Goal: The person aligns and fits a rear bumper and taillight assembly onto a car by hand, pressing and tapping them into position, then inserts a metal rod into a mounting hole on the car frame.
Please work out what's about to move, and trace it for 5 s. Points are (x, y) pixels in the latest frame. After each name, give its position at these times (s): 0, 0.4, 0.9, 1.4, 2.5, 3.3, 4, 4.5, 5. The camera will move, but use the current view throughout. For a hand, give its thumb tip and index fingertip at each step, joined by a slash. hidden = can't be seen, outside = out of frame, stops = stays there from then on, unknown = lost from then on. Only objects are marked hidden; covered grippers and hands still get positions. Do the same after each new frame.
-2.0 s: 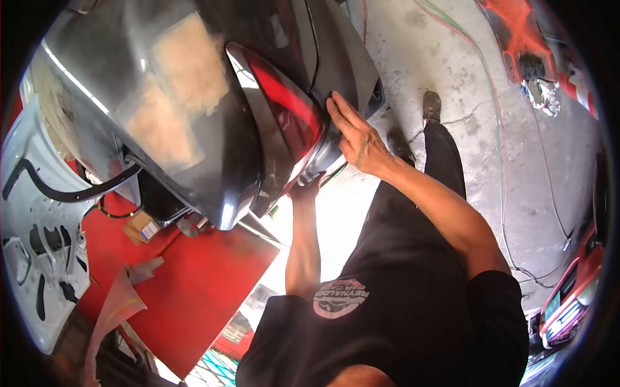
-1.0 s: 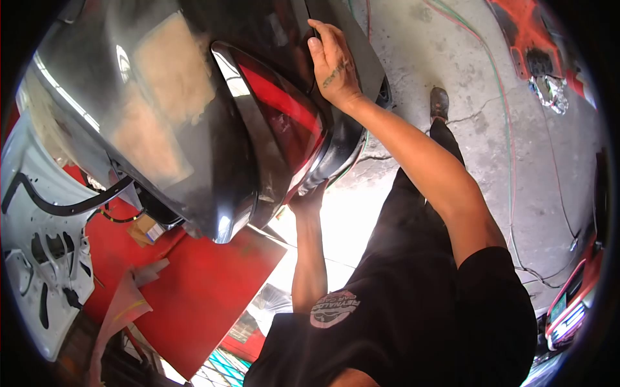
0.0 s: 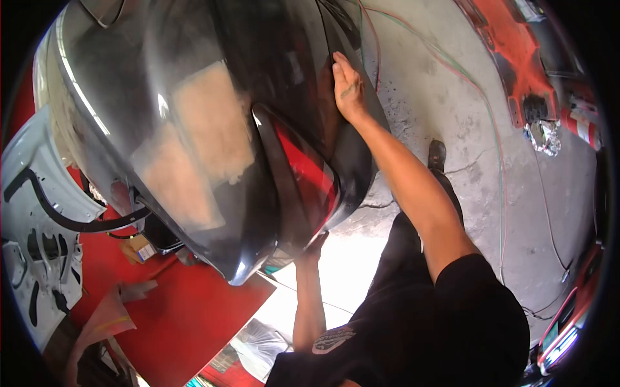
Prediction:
left hand: (294, 227)/(303, 217) (294, 222)/(305, 215) (300, 93)/(312, 89) (297, 17)/(308, 15) (305, 179)/(316, 173) (302, 239)/(303, 228) (295, 232)/(305, 224) (292, 238)/(304, 228) (296, 236)/(314, 230)
right hand: (335, 64)/(335, 53) (364, 34)/(359, 23) (347, 17)/(344, 4) (350, 4)/outside (361, 5)/(359, 3) (379, 195)/(378, 176) (337, 231)/(333, 203) (330, 244)/(332, 213) (320, 278)/(309, 265)

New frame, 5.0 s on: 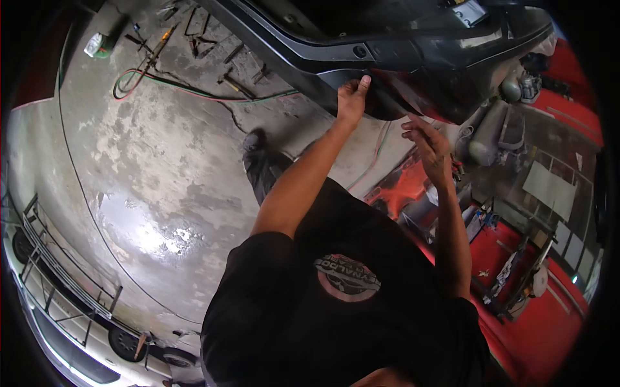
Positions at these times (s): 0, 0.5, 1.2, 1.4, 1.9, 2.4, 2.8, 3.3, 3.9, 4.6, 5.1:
left hand: (368, 76)/(366, 90) (366, 86)/(355, 80) (355, 123)/(350, 105) (302, 151)/(303, 139) (149, 182)/(151, 177) (141, 150)/(143, 146) (85, 147)/(90, 146) (57, 142)/(60, 141) (45, 93)/(48, 92) unknown
right hand: (415, 133)/(410, 116) (417, 142)/(416, 128) (378, 114)/(389, 85) (369, 112)/(384, 80) (361, 103)/(381, 72) (351, 89)/(380, 82) (221, 36)/(229, 38) (124, 70)/(133, 68) (100, 57)/(109, 51) unknown

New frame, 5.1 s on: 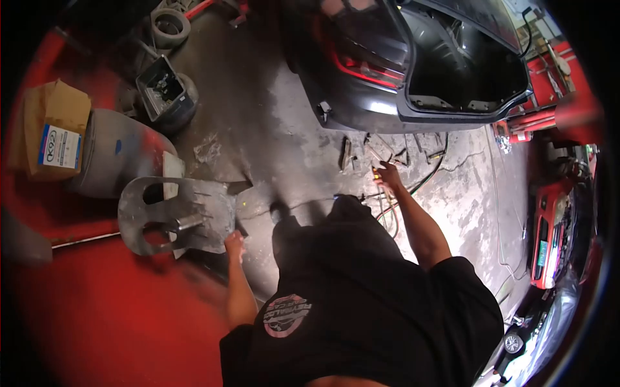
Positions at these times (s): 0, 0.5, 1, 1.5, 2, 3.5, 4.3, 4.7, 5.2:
left hand: (239, 234)/(241, 236) (267, 161)/(269, 161) (318, 85)/(315, 81) (355, 65)/(343, 57) (348, 61)/(331, 45) (334, 63)/(323, 61) (350, 39)/(355, 28) (410, 34)/(415, 29) (412, 35)/(413, 32)
right hand: (376, 169)/(377, 161) (382, 147)/(387, 142) (380, 87)/(398, 81) (377, 67)/(396, 75) (375, 73)/(393, 73) (388, 80)/(403, 84) (377, 74)/(396, 77) (372, 108)/(385, 108) (386, 95)/(400, 97)

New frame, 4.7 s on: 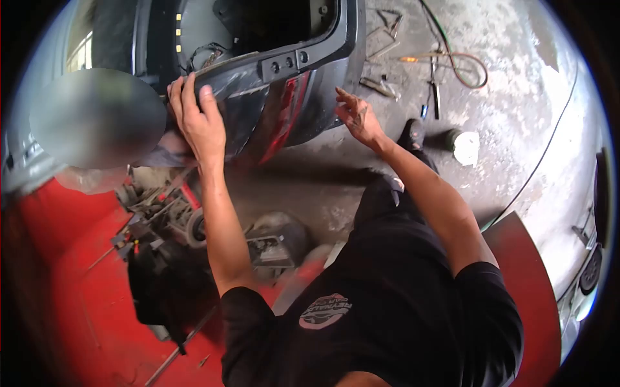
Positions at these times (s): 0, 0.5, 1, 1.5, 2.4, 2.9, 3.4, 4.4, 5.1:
left hand: (205, 89)/(193, 76) (206, 82)/(201, 70) (209, 84)/(199, 72) (210, 82)/(195, 73) (205, 86)/(195, 74) (302, 51)/(290, 48) (301, 55)/(295, 55) (303, 55)/(299, 55) (301, 48)/(287, 46)
right hand: (337, 111)/(337, 88) (316, 82)/(319, 56) (322, 78)/(318, 60) (321, 91)/(312, 69) (357, 46)/(361, 42) (360, 45)/(363, 41) (363, 40)/(368, 37) (352, 43)/(360, 35) (317, 85)/(326, 63)

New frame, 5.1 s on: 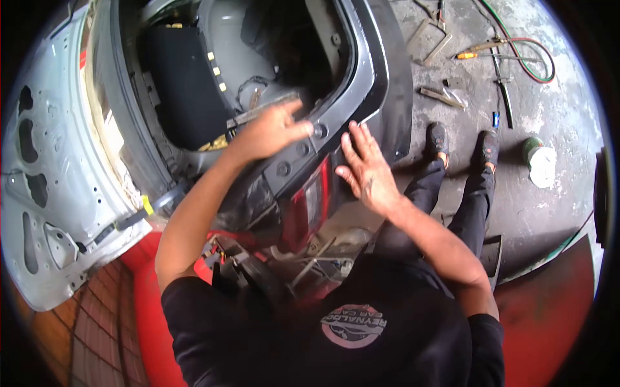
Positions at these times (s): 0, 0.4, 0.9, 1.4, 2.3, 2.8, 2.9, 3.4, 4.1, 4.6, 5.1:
left hand: (308, 130)/(298, 118) (289, 162)/(288, 139) (246, 239)/(243, 231) (344, 207)/(356, 203) (354, 162)/(358, 157) (354, 166)/(357, 162) (350, 167)/(353, 165) (337, 171)/(352, 165) stops
right hand: (341, 170)/(346, 136) (346, 170)/(344, 137) (346, 172)/(344, 136) (349, 170)/(341, 134) (187, 220)/(176, 216) (189, 215)/(186, 212) (182, 224)/(178, 218) (341, 136)/(344, 128) (323, 137)/(322, 126) (323, 135)/(322, 128) (324, 134)/(326, 130)

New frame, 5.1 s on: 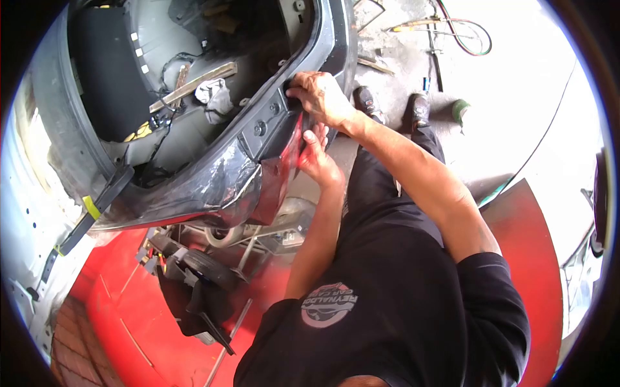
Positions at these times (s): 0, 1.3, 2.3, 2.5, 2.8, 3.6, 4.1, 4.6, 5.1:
metal T-handle socket wrench: (430, 42) (430, 42) (430, 42) (430, 42) (430, 42) (430, 42) (431, 37) (448, 33) (487, 40)
left hand: (307, 132)/(316, 124) (307, 132)/(316, 126) (307, 133)/(317, 121) (308, 134)/(320, 122) (306, 133)/(317, 123) (402, 88)/(406, 89) (419, 116)/(418, 118) (424, 113)/(421, 114) (412, 64)/(412, 64)
right hand: (293, 93)/(294, 89) (298, 94)/(292, 86) (294, 93)/(300, 90) (294, 92)/(299, 89) (305, 86)/(309, 82) (416, 74)/(414, 72) (429, 40)/(435, 35) (449, 35)/(450, 34) (527, 50)/(518, 48)

